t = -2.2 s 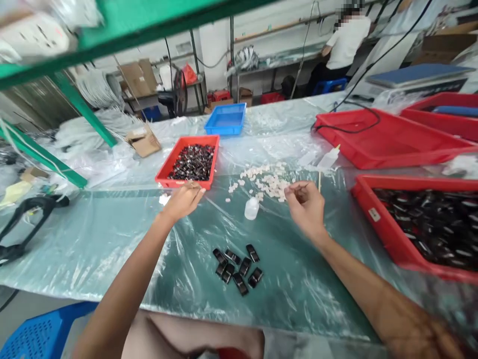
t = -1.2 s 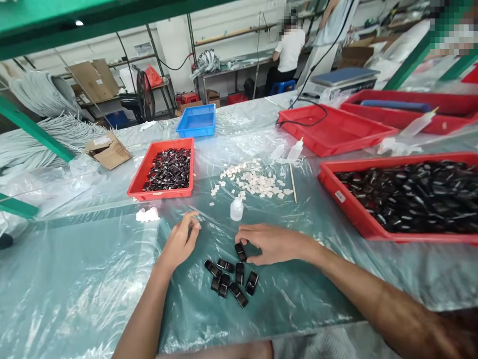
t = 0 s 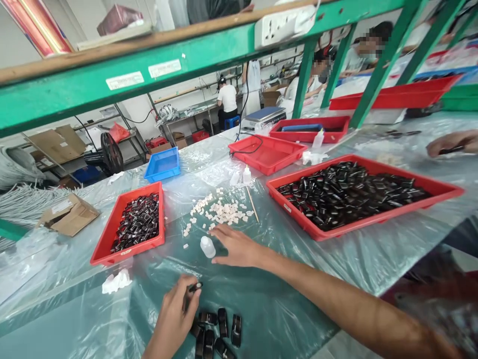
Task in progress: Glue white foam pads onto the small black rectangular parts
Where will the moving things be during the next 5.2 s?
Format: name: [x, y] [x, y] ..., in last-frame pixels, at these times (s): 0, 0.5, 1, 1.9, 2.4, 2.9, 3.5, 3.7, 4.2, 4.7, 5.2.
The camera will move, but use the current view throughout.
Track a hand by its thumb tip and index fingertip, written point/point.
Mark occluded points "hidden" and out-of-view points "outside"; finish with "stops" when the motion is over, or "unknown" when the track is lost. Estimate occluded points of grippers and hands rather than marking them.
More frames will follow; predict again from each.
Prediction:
translucent plastic glue bottle: [208, 246] [208, 249] [203, 262] [201, 264] [201, 269] [205, 271] [205, 276] [205, 279] [208, 279] [204, 279] [203, 265]
small black rectangular part: [193, 288] [196, 286] [178, 278] [177, 280] [173, 281] [181, 282] [179, 281] [181, 283] [184, 284] [179, 286] [177, 281]
left hand: [201, 297]/[203, 281] [202, 295]/[203, 283] [184, 283]/[188, 272] [181, 281]/[183, 276] [180, 282]/[183, 278] [181, 283]/[187, 274] [182, 283]/[185, 276] [181, 285]/[186, 277] [182, 286]/[188, 278] [181, 289]/[186, 281] [174, 286]/[185, 276]
right hand: [213, 265]/[205, 237] [209, 261]/[207, 246] [208, 275]/[204, 259] [210, 267]/[197, 260] [210, 272]/[195, 266] [209, 280]/[198, 265] [213, 279]/[201, 274] [214, 280]/[198, 280] [216, 281]/[198, 276] [214, 280]/[199, 274] [213, 269]/[204, 262]

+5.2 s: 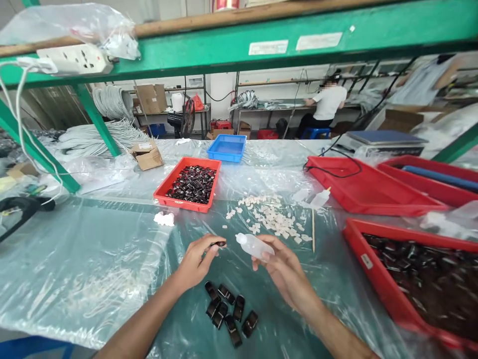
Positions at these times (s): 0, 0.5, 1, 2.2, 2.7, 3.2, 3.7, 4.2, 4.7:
translucent plastic glue bottle: [255, 246] [246, 253] [247, 262] [249, 266] [259, 234] [244, 244] stops
small black rectangular part: [219, 243] [217, 245] [219, 249] [222, 250] [217, 240] [218, 242] [231, 255] [240, 266] [236, 269]
left hand: [216, 246]/[226, 244] [218, 245]/[223, 243] [219, 248]/[226, 246] [223, 250]/[229, 249] [220, 242]/[220, 240] [220, 243]/[223, 242] [230, 260]/[237, 259] [239, 270]/[246, 269] [239, 271]/[244, 269]
right hand: [263, 256]/[254, 244] [248, 258]/[246, 246] [254, 267]/[247, 256] [258, 273]/[245, 261] [260, 242]/[261, 231] [256, 240]/[255, 229] [265, 232]/[256, 230] [263, 232]/[259, 228] [272, 234]/[271, 241]

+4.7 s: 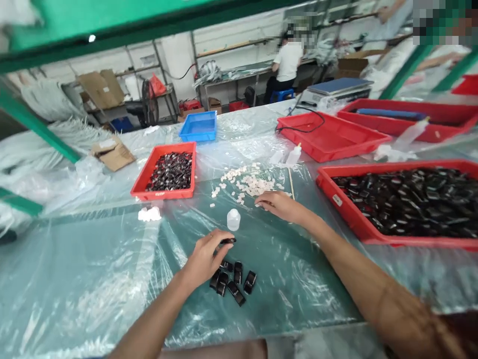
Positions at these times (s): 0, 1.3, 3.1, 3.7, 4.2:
small black rectangular part: [229, 241] [218, 238] [210, 235] [219, 247] [221, 249]
left hand: [232, 242]/[237, 239] [229, 234]/[228, 237] [215, 238]/[213, 234] [221, 246]/[219, 248] [225, 247]/[220, 250]
right hand: [257, 200]/[257, 206] [232, 241]/[219, 238] unknown

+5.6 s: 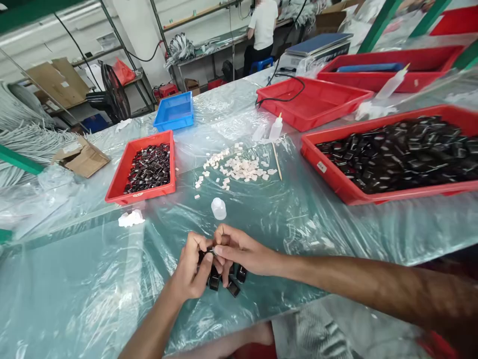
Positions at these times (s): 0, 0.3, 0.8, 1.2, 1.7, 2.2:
small black rectangular part: [207, 251] [191, 242] [156, 194] hidden hidden hidden
left hand: [209, 253]/[203, 254] [203, 235]/[192, 230] [172, 185]/[160, 183] [108, 140]/[105, 140] [164, 212]/[166, 220] [151, 231]/[160, 243]
right hand: [213, 250]/[218, 248] [224, 216]/[227, 218] [245, 175]/[241, 176] [244, 178]/[242, 178] [243, 175]/[240, 176] [255, 220]/[247, 215]

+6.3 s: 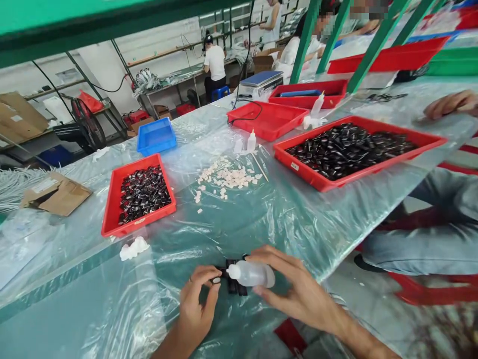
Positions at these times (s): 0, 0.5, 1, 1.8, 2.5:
translucent plastic glue bottle: [252, 274] [257, 293] [265, 311] [266, 281] [259, 294]
small black rectangular part: [214, 281] [223, 287] [229, 300] [221, 293] [219, 287]
left hand: [215, 282]/[221, 276] [224, 291]/[229, 283] [228, 303]/[234, 292] [214, 293]/[232, 290] [228, 289]/[225, 285]
right hand: [256, 284]/[247, 265] [264, 302]/[248, 279] [271, 318]/[254, 301] [263, 283]/[260, 271] [258, 303]/[249, 284]

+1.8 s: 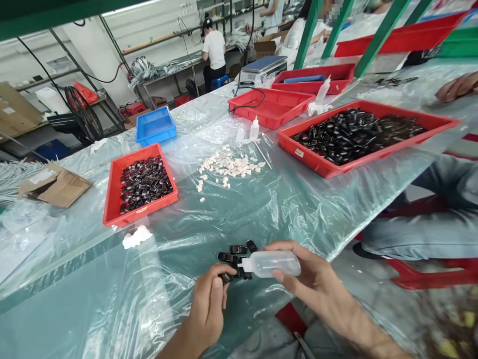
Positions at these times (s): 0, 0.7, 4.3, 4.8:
translucent plastic glue bottle: [272, 264] [264, 277] [247, 209] [247, 209]
left hand: [218, 278]/[237, 275] [233, 273]/[230, 270] unknown
right hand: [269, 265]/[266, 254] [264, 286]/[256, 267] [243, 177]/[235, 175] [247, 178]/[238, 178]

